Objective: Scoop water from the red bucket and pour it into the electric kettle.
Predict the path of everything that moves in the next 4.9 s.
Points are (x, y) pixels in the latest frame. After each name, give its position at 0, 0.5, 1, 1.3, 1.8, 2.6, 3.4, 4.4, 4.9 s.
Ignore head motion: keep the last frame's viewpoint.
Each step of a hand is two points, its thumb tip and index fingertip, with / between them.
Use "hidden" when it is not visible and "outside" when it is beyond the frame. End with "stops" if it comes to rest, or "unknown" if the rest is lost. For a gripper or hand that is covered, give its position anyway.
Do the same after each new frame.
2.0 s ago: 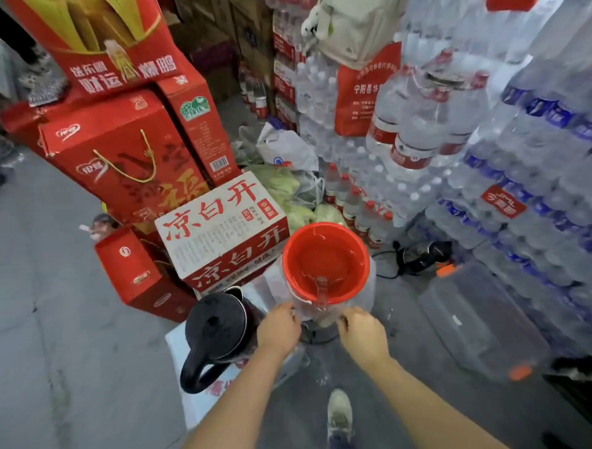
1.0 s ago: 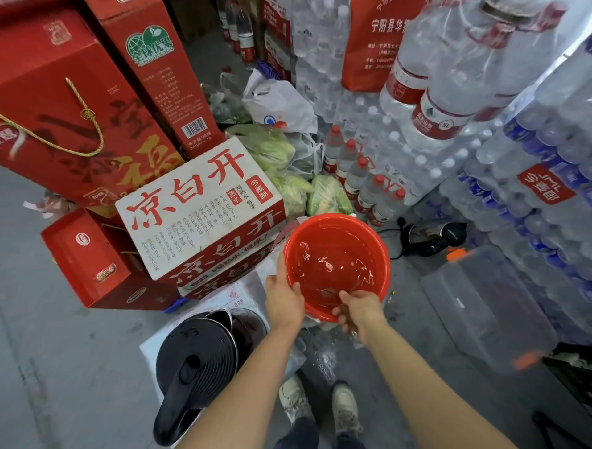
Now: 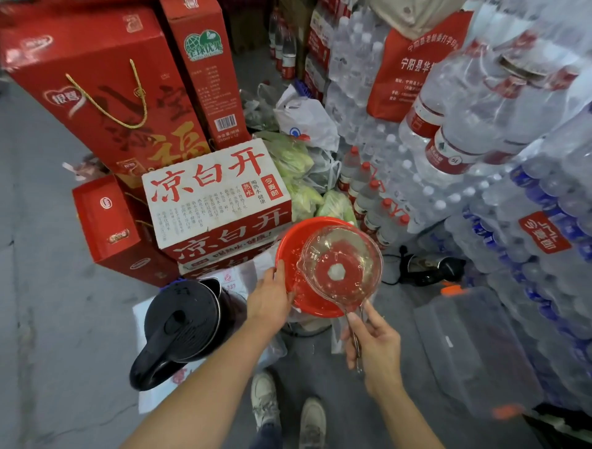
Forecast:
clear plastic water scoop: (339, 268) (326, 277) (278, 287) (246, 292) (213, 298) (203, 303) (176, 310) (342, 270) (323, 270)
black and dark red electric kettle: (192, 321) (207, 320) (202, 324) (189, 338) (173, 345) (170, 347) (165, 353) (185, 338) (190, 333)
left hand: (297, 289)/(282, 255) (225, 314)/(195, 266) (216, 331)/(181, 273) (154, 346)/(90, 312) (113, 351)/(70, 316) (106, 358)/(60, 325) (102, 362)/(56, 328) (98, 361)/(62, 332) (96, 362)/(63, 335)
right hand: (350, 316)/(365, 294) (349, 334)/(358, 293) (306, 341)/(319, 295) (285, 341)/(288, 303) (252, 349)/(256, 304) (244, 350)/(247, 303) (216, 350)/(223, 298) (361, 300)/(362, 259) (334, 282)/(334, 259)

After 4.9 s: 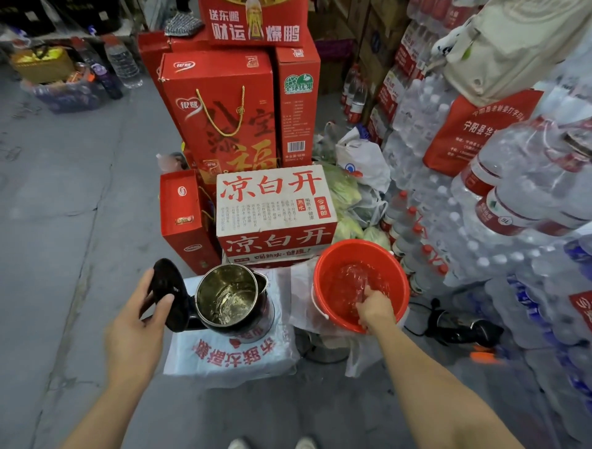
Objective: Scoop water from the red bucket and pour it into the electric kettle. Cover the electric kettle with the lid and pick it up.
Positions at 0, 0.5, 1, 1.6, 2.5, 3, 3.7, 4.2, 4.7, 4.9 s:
clear plastic water scoop: (356, 287) (366, 287) (312, 268) (278, 258) (268, 254) (256, 257) (284, 258) (357, 286) (357, 292) (357, 292)
black and dark red electric kettle: (234, 304) (232, 305) (223, 310) (213, 312) (208, 314) (205, 313) (213, 312) (222, 311) (226, 306) (220, 304)
left hand: (170, 296)/(154, 269) (173, 296)/(156, 266) (176, 296)/(155, 266) (177, 300)/(153, 265) (173, 303)/(150, 267) (172, 304)/(150, 266) (179, 303)/(157, 265) (182, 307)/(155, 265) (222, 307)/(208, 270) (232, 324)/(226, 288)
right hand: (363, 302)/(367, 282) (377, 329)/(393, 310) (327, 329)/(344, 288) (285, 314)/(304, 271) (275, 308)/(284, 267) (266, 322)/(265, 281) (285, 316)/(309, 282) (357, 318)/(371, 310) (233, 292)/(251, 273) (233, 286)/(258, 270)

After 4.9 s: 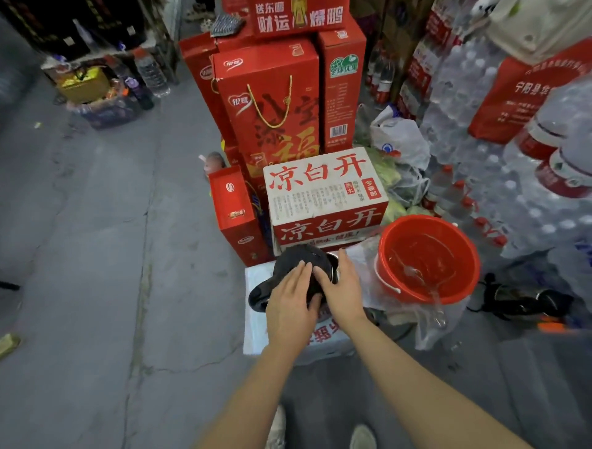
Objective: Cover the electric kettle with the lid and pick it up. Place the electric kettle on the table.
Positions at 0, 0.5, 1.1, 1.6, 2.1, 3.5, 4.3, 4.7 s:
black and dark red electric kettle: (303, 282) (299, 280) (306, 283) (399, 303) outside hidden hidden hidden
left hand: (317, 300)/(307, 267) (267, 297)/(262, 279) (276, 290)/(272, 277) (355, 303)/(346, 261) outside unknown
right hand: (315, 264)/(332, 249) (318, 282)/(337, 266) (311, 297)/(336, 266) (387, 348)/(466, 300) unknown

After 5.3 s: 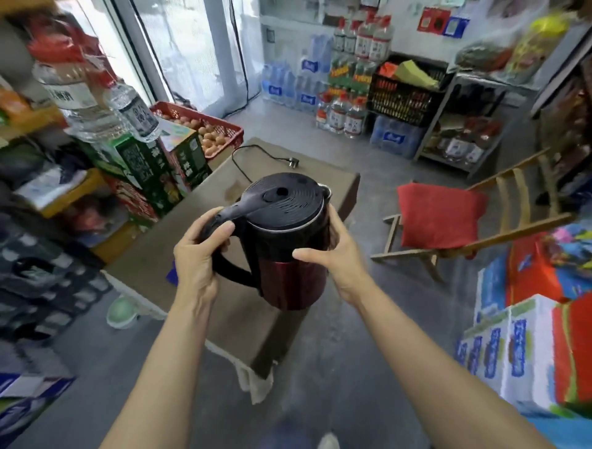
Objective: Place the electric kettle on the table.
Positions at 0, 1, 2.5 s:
black and dark red electric kettle: (287, 241) (246, 154) (253, 166)
left hand: (234, 223)/(223, 210) (214, 152)/(202, 147) (232, 174)/(215, 169)
right hand: (292, 257)/(316, 204) (256, 164)/(253, 134) (270, 179)/(262, 150)

